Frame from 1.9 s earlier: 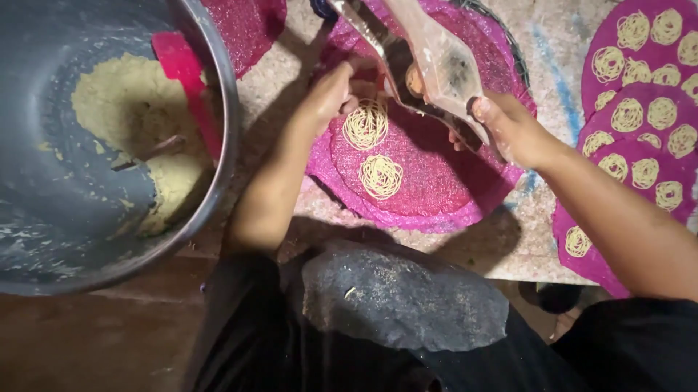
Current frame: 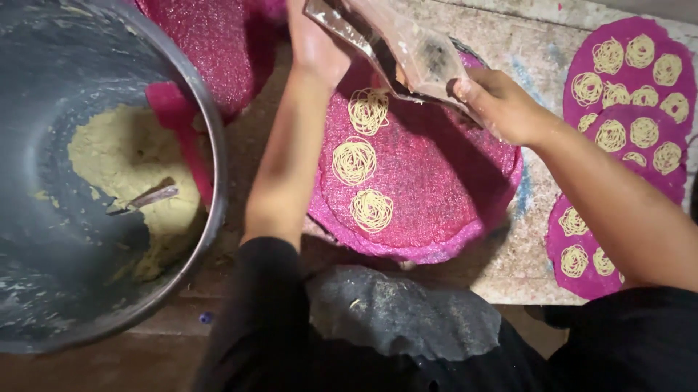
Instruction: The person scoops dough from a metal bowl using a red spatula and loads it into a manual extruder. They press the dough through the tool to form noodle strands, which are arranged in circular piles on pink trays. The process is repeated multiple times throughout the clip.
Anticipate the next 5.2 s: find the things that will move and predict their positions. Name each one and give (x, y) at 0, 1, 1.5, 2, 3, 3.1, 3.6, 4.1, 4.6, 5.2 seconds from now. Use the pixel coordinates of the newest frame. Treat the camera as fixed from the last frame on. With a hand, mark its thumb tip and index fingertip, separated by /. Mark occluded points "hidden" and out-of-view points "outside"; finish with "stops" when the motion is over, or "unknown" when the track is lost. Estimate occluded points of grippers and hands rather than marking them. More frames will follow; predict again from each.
wooden hand-press dough extruder: (406, 60) (456, 58) (454, 38) (460, 29) (499, 80) (493, 78) (496, 76) (517, 74) (564, 77) (601, 202)
right hand: (460, 83)/(452, 99) (495, 79)/(481, 113) (495, 58)/(491, 87) (506, 49)/(502, 77) (533, 97)/(521, 124) (528, 96)/(514, 109) (534, 93)/(522, 117) (562, 93)/(548, 115) (593, 109)/(566, 125) (602, 247)/(560, 229)

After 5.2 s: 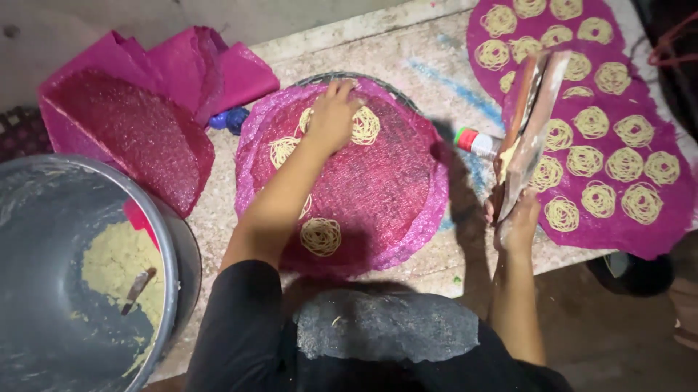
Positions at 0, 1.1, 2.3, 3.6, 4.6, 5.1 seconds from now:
wooden hand-press dough extruder: (521, 147) outside outside outside outside outside
narrow wooden dough spatula: (137, 290) (137, 290) (137, 290) (143, 293) (75, 310) (64, 292)
left hand: (350, 111)/(369, 87) outside outside outside outside outside
right hand: (539, 188)/(503, 187) outside (249, 198)/(244, 177) (126, 315)/(118, 300) (66, 346)/(43, 333) (12, 344)/(4, 331)

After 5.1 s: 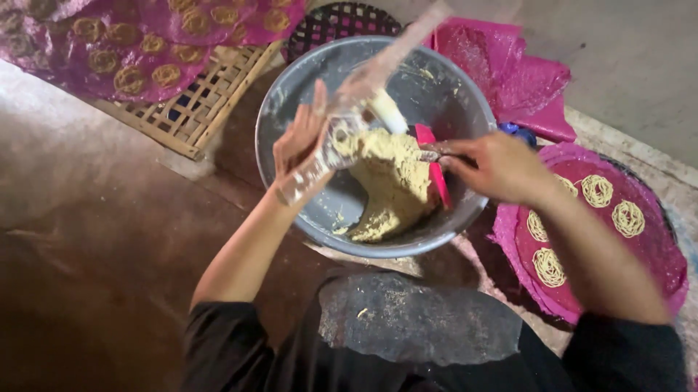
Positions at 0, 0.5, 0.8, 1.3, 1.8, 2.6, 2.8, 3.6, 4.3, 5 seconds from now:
wooden hand-press dough extruder: (349, 125) (319, 128) (308, 122) (308, 112) (302, 135) (311, 119) (309, 134) (350, 136) (345, 144) (241, 135)
narrow wooden dough spatula: (412, 154) (390, 139) (347, 148) (347, 176) (402, 94) (388, 119) (436, 111) (405, 120) (418, 138) (392, 167)
left hand: (339, 131)/(330, 89) (340, 155)/(321, 112) (329, 145)/(305, 103) (315, 143)/(306, 110) (309, 180)/(315, 155) (334, 162)/(336, 129) (322, 170)/(315, 126) (350, 152)/(339, 109) (347, 162)/(339, 118) (273, 159)/(265, 144)
right hand: (434, 162)/(419, 149) (443, 175)/(418, 143) (410, 193)/(380, 156) (395, 200)/(381, 174) (455, 132)/(438, 103) (422, 150)/(413, 130) (467, 151)/(446, 134) (440, 174)/(436, 141) (455, 162)/(443, 144) (434, 186)/(424, 165)

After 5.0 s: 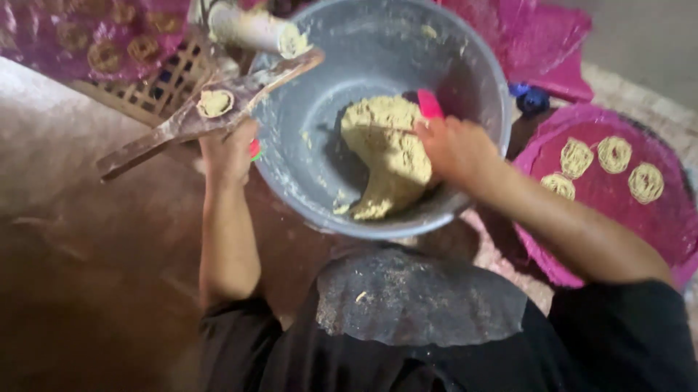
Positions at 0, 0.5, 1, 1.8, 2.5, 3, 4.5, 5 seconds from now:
wooden hand-press dough extruder: (222, 96) (501, 242) (624, 305) outside outside outside (692, 229) (694, 227)
narrow wooden dough spatula: (390, 128) (421, 152) stops
left hand: (259, 122)/(250, 106) (473, 275)/(494, 229) (627, 338)/(633, 320) (694, 111)/outside (664, 87)/(683, 106) (653, 90)/(681, 113) (641, 145)/(660, 166) (631, 139)/(672, 160)
right hand: (435, 145)/(424, 123) (614, 249)/(604, 164) (668, 347)/(675, 297) outside outside/(694, 244) outside outside outside

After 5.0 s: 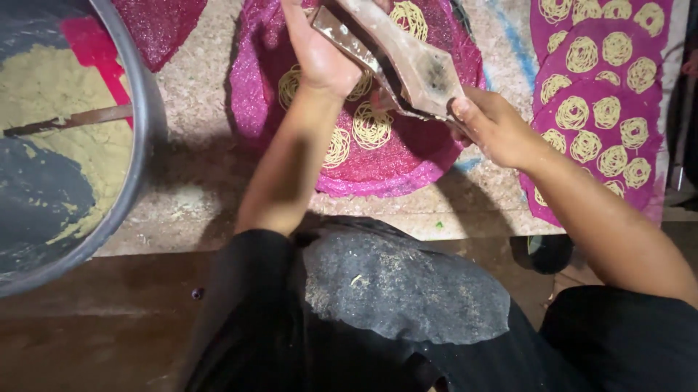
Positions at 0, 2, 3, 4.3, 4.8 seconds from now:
wooden hand-press dough extruder: (412, 74) (438, 20) (522, 106) (360, 249) (172, 346)
right hand: (457, 97)/(449, 117) (487, 38)/(488, 73) (527, 151)/(490, 144) (417, 276)/(424, 232) (217, 379)/(237, 338)

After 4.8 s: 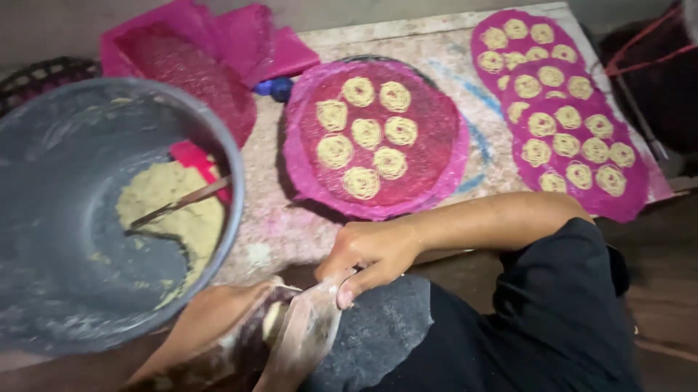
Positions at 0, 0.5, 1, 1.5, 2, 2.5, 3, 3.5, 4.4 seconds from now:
wooden hand-press dough extruder: (294, 327) (90, 266) outside outside (44, 264) (42, 255) outside outside outside
narrow wooden dough spatula: (180, 203) (180, 203) (138, 204) (189, 256) (115, 234) (12, 252) outside outside (77, 178)
left hand: (275, 308)/(283, 298) (96, 312)/(124, 294) (29, 283)/outside (32, 271)/outside (66, 268)/(11, 235) (75, 270)/(39, 243) (38, 271)/outside outside outside
right hand: (349, 307)/(350, 293) (145, 180)/(104, 176) (181, 194)/(174, 187) (221, 241)/(220, 239) (144, 200)/(157, 203) (82, 215)/(73, 210) (39, 237)/(52, 213) (54, 228)/(2, 209) (129, 189)/(98, 161)

